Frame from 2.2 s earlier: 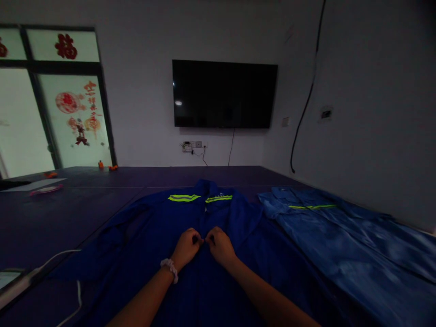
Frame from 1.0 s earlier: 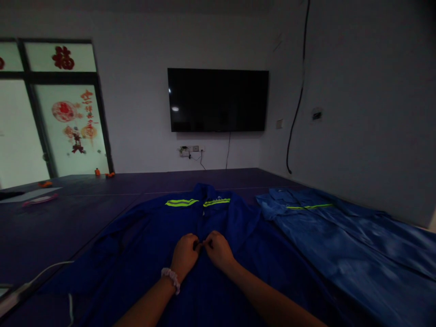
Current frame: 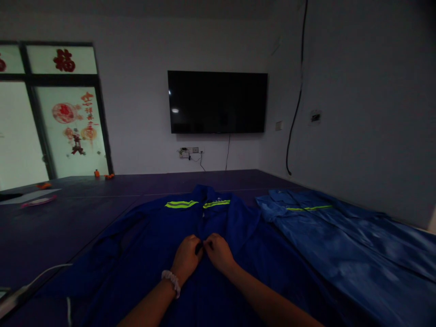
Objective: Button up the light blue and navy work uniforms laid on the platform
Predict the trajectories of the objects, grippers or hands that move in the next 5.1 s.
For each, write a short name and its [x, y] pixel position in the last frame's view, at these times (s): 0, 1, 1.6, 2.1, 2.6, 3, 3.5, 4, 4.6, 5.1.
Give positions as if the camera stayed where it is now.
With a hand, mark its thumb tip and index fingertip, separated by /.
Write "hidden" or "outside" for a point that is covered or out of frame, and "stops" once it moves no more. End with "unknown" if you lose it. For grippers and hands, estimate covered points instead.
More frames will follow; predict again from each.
right hand: [207, 242]/[204, 248] [207, 243]/[203, 248] [207, 245]/[203, 248] [208, 245]/[202, 247] [208, 246]/[201, 248] [208, 246]/[201, 247] [209, 247]/[199, 238] [209, 247]/[198, 240] [208, 247]/[200, 244] [207, 247]/[204, 245]

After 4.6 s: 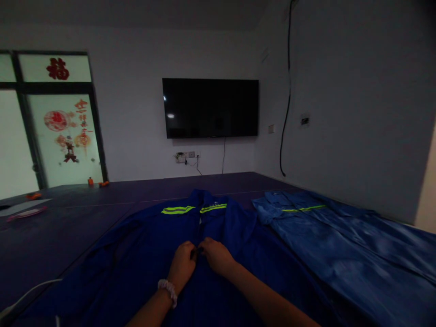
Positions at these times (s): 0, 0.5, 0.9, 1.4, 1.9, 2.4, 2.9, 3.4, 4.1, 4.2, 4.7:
left hand: [193, 253]/[198, 259] [195, 252]/[198, 260] [197, 254]/[201, 259] [196, 254]/[200, 259] [196, 254]/[200, 259] [197, 255]/[200, 257] [196, 255]/[200, 257] [194, 255]/[198, 257] [205, 255]/[202, 266] [207, 262]/[202, 275] [202, 297]/[195, 304]
right hand: [205, 253]/[197, 251] [204, 253]/[201, 251] [204, 251]/[203, 251] [204, 251]/[203, 251] [203, 252]/[201, 251] [204, 251]/[202, 251] [204, 252]/[202, 251] [203, 253]/[202, 253] [207, 245]/[204, 246] [207, 244]/[204, 245] [208, 244]/[204, 241]

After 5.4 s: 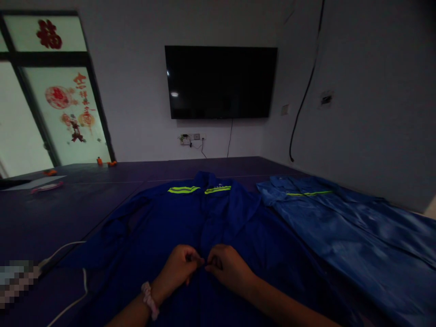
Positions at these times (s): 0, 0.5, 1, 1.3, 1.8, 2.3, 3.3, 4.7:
left hand: [205, 259]/[200, 268] [205, 264]/[202, 268] [203, 263]/[202, 265] [205, 264]/[202, 267] [205, 271]/[204, 272] [204, 270]/[203, 269] [204, 264]/[204, 272] [204, 272]/[206, 273]
right hand: [208, 271]/[208, 268] [210, 267]/[208, 268] [210, 267]/[209, 268] [211, 266]/[210, 268] [213, 266]/[210, 269] [214, 263]/[207, 268] [214, 266]/[211, 269] [210, 270]/[210, 267]

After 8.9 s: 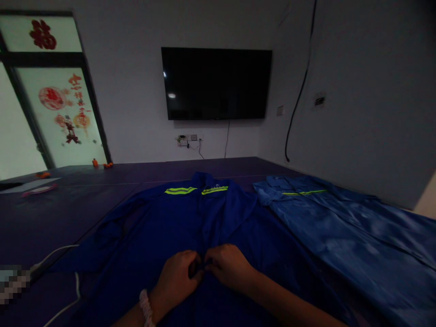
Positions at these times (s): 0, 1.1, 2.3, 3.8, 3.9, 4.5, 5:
left hand: [199, 273]/[200, 271] [201, 273]/[198, 276] [201, 271]/[198, 273] [201, 270]/[202, 271] [201, 270]/[202, 271] [203, 269]/[200, 272] [216, 313]/[201, 295]
right hand: [209, 269]/[206, 266] [207, 266]/[205, 264] [208, 267]/[206, 265] [210, 268]/[212, 269] [211, 268]/[212, 270] [213, 256]/[214, 260] [217, 241]/[217, 244]

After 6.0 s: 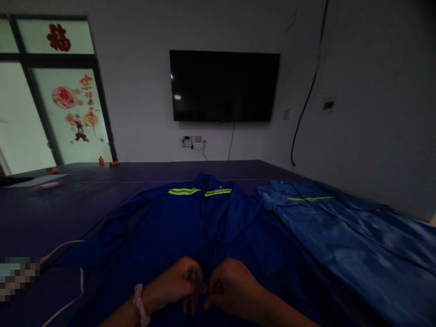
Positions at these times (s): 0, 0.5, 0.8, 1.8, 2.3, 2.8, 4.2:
left hand: [211, 291]/[204, 294] [203, 305]/[198, 297] [199, 315]/[197, 302] [211, 315]/[203, 317] [209, 317]/[200, 318] [207, 318]/[200, 317] [204, 312]/[200, 302]
right hand: [206, 308]/[210, 302] [205, 313]/[207, 309] [208, 315]/[208, 313] [214, 297]/[217, 309] [214, 311]/[205, 292] [211, 311]/[207, 298] [211, 312]/[209, 303]

